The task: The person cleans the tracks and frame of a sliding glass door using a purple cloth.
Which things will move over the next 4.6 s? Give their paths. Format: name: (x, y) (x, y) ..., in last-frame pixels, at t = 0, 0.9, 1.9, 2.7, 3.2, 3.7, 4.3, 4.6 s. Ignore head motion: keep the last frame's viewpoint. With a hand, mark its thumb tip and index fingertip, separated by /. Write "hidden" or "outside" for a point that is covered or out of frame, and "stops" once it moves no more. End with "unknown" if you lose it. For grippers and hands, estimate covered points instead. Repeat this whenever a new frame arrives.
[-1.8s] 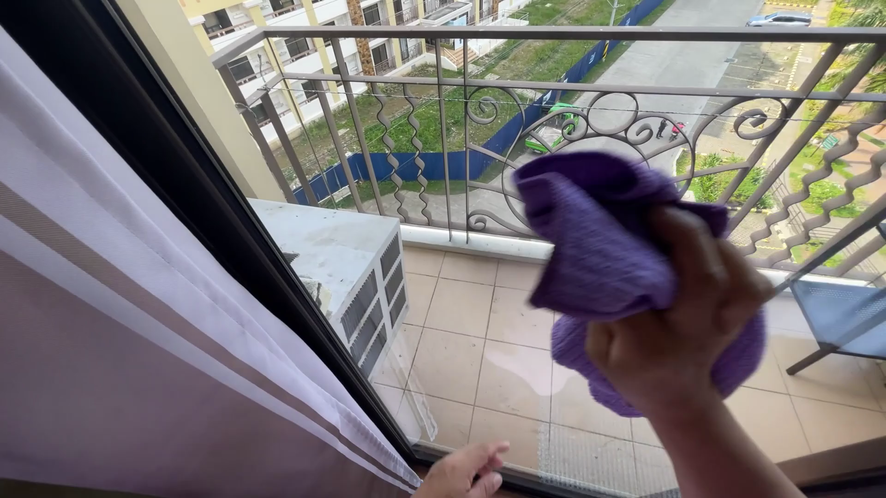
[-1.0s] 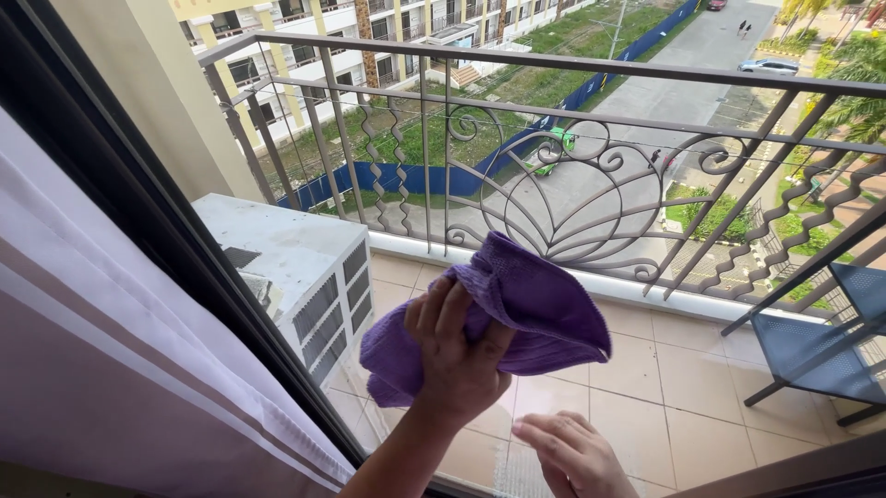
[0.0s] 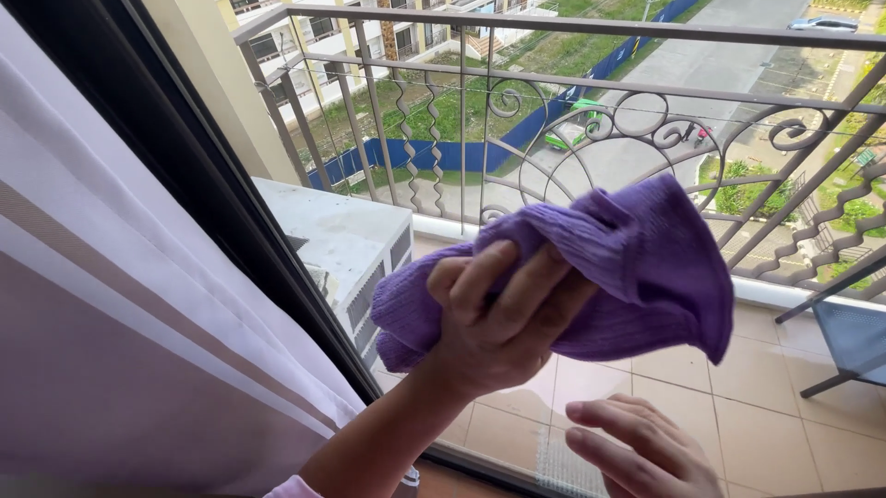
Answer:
purple cloth: (581, 277) (427, 253) (485, 319) (474, 320) stops
left hand: (560, 301)/(597, 271) (410, 336)/(430, 321) (409, 359)/(413, 349) (414, 362)/(418, 353) (428, 370)/(423, 358) (432, 394)/(438, 376) (433, 374)/(435, 373) (434, 364)/(425, 375)
right hand: (602, 458)/(567, 433) (448, 317)/(447, 283) (436, 351)/(446, 339) (436, 347)/(433, 326) (449, 351)/(439, 340) (481, 386)/(476, 350) (481, 380)/(472, 347) (481, 379)/(471, 346)

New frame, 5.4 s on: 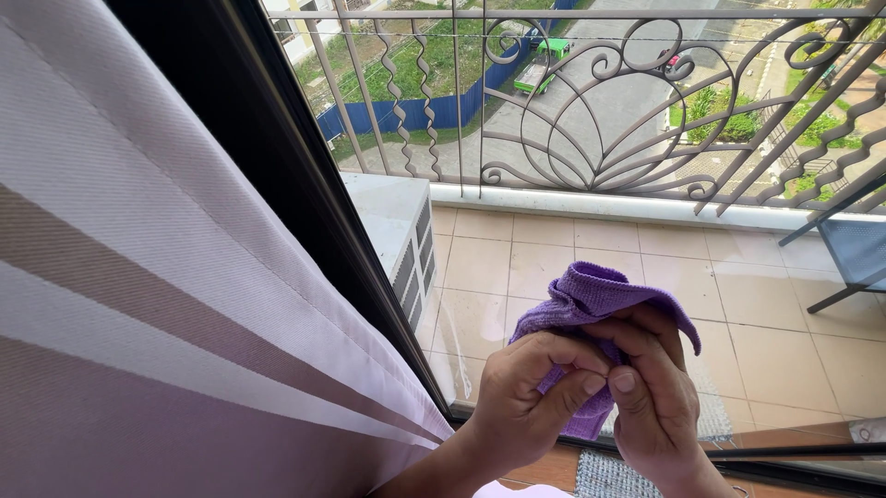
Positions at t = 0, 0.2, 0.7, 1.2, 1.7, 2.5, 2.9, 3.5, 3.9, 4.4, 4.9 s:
purple cloth: (595, 307) (598, 310) (593, 320) (438, 237) (449, 328) (553, 312) (745, 301) (801, 366) outside outside outside
left hand: (598, 377)/(598, 368) (597, 375)/(597, 366) (506, 356)/(516, 360) (325, 389)/(362, 385) (330, 387)/(342, 387) (473, 390)/(484, 396) (579, 398)/(581, 401) (882, 459)/(858, 460) outside outside outside
right hand: (624, 367)/(595, 325) (624, 368)/(597, 327) (543, 364)/(586, 326) (416, 294)/(381, 251) (448, 354)/(450, 360) (555, 339)/(559, 349) (711, 308)/(731, 325) (804, 393)/(820, 400) outside outside outside

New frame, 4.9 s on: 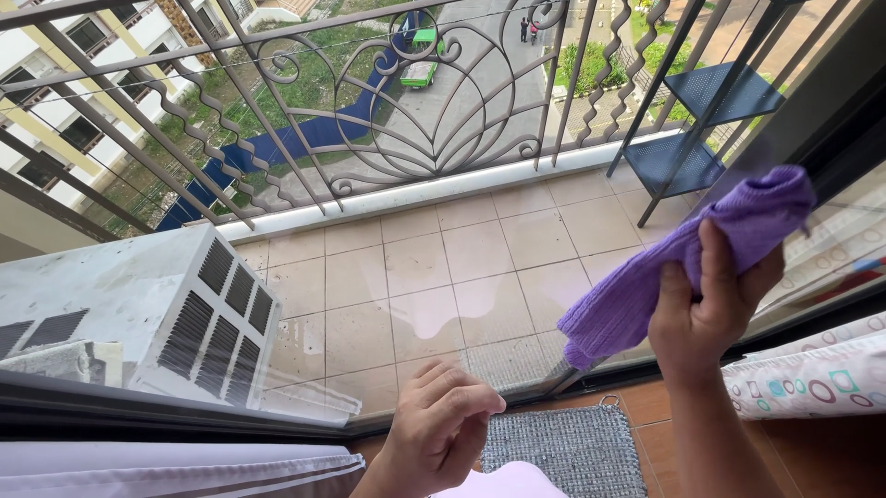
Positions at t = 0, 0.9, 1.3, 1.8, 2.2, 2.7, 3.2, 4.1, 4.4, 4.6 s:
purple cloth: (676, 266) (391, 323) (671, 204) (716, 203) (627, 273) (655, 347) (657, 378) (654, 374) (657, 373) (661, 377)
left hand: (478, 401)/(498, 411) (371, 409)/(384, 410) (392, 394)/(391, 405) (521, 367)/(528, 373) (594, 379)/(584, 370) (642, 375)/(634, 365) (649, 362)/(638, 344) (620, 349)/(616, 358) (619, 341)/(617, 359) (627, 345)/(624, 362)
right hand: (679, 256)/(708, 227) (388, 339)/(387, 339) (707, 190)/(765, 107) (711, 173)/(705, 185) (619, 284)/(630, 284) (659, 362)/(652, 342) (679, 347)/(639, 326) (651, 356)/(644, 366) (650, 360)/(638, 357) (649, 358)/(643, 355)

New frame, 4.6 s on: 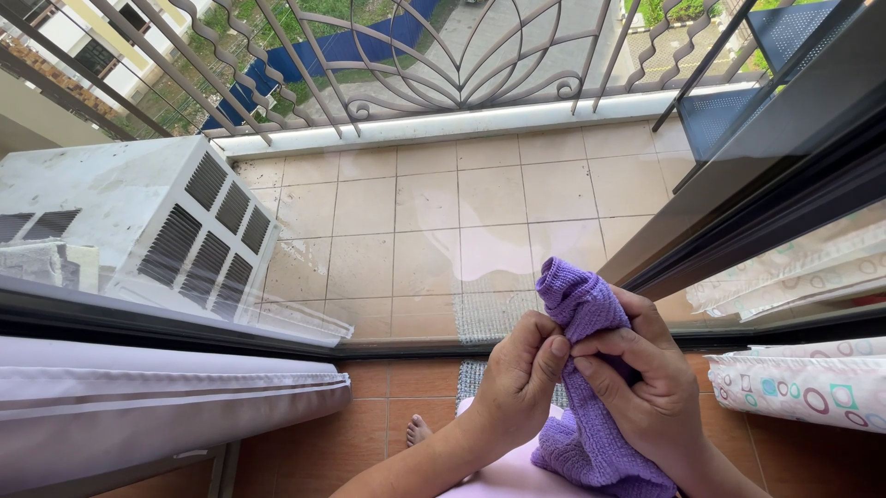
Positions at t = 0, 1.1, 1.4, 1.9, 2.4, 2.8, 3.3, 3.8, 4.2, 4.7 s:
left hand: (561, 340)/(557, 356) (565, 352)/(558, 346) (562, 350)/(555, 350) (561, 342)/(557, 343) (558, 343)/(561, 342) (570, 347)/(571, 348) (570, 349)/(583, 343) (567, 351)/(592, 339) (573, 358)/(579, 366) (585, 370)/(578, 350)
right hand: (581, 358)/(576, 354) (579, 359)/(583, 365) (577, 362)/(576, 367) (577, 349)/(573, 345) (580, 346)/(577, 356) (589, 353)/(583, 361) (588, 361)/(583, 367) (582, 371)/(577, 369) (594, 371)/(592, 366) (591, 375)/(589, 362)

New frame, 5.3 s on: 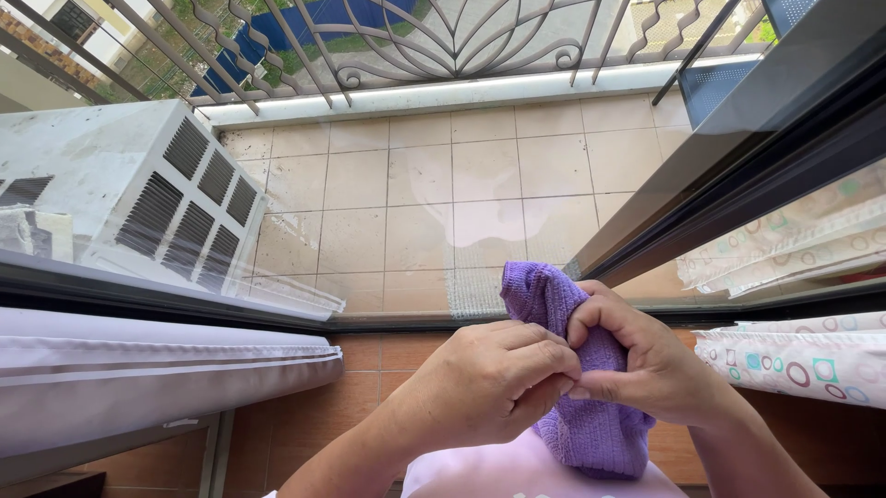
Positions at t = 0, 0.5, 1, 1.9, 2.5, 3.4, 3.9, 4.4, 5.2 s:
purple cloth: (581, 360) (586, 366) (589, 377) (594, 441) (598, 431) (536, 268) (578, 247) (548, 246) (512, 256)
left hand: (567, 372)/(572, 379) (565, 380)/(545, 393) (571, 397)/(561, 392) (583, 406)/(575, 419) (587, 394)/(584, 399) (529, 354)/(538, 360) (556, 346)/(559, 366) (511, 348)/(515, 339) (491, 297)/(491, 281)
right hand: (564, 383)/(579, 353) (560, 392)/(572, 356) (565, 390)/(562, 360) (564, 432)/(525, 359) (565, 408)/(530, 331) (542, 292)/(538, 291) (595, 259)/(582, 256) (533, 275)/(545, 262) (507, 302)/(501, 292)

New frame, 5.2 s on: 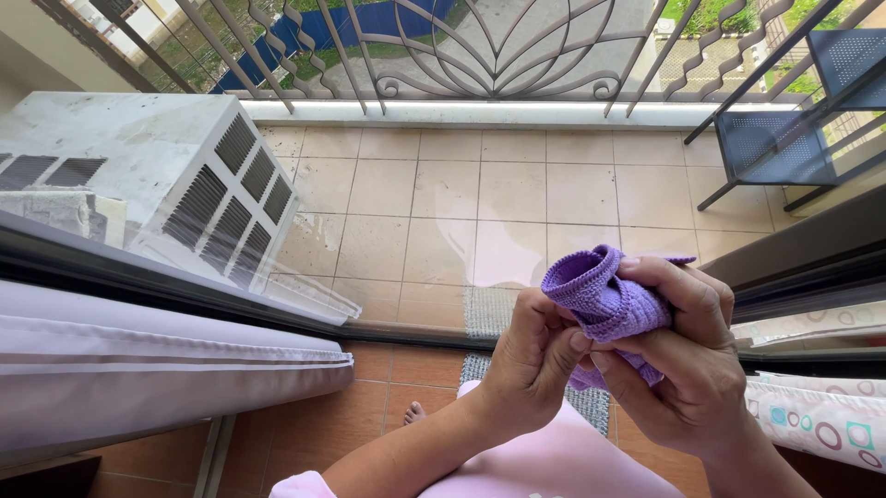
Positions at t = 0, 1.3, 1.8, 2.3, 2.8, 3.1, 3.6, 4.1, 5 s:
purple cloth: (609, 302) (606, 300) (599, 303) (594, 301) (597, 300) (597, 301) (588, 299) (590, 298) (469, 285)
left hand: (578, 340)/(574, 322) (588, 330)/(585, 291) (584, 332)/(579, 303) (568, 334)/(572, 321) (562, 328)/(562, 320) (567, 329)/(565, 312) (567, 326)/(567, 303) (554, 327)/(565, 316) (442, 311)/(458, 313)
right hand: (602, 348)/(593, 336) (611, 323)/(605, 324) (613, 323)/(603, 328) (588, 318)/(591, 313) (588, 333)/(592, 333) (587, 330)/(592, 336) (585, 325)/(586, 318) (589, 324)/(588, 319) (458, 312)/(459, 314)

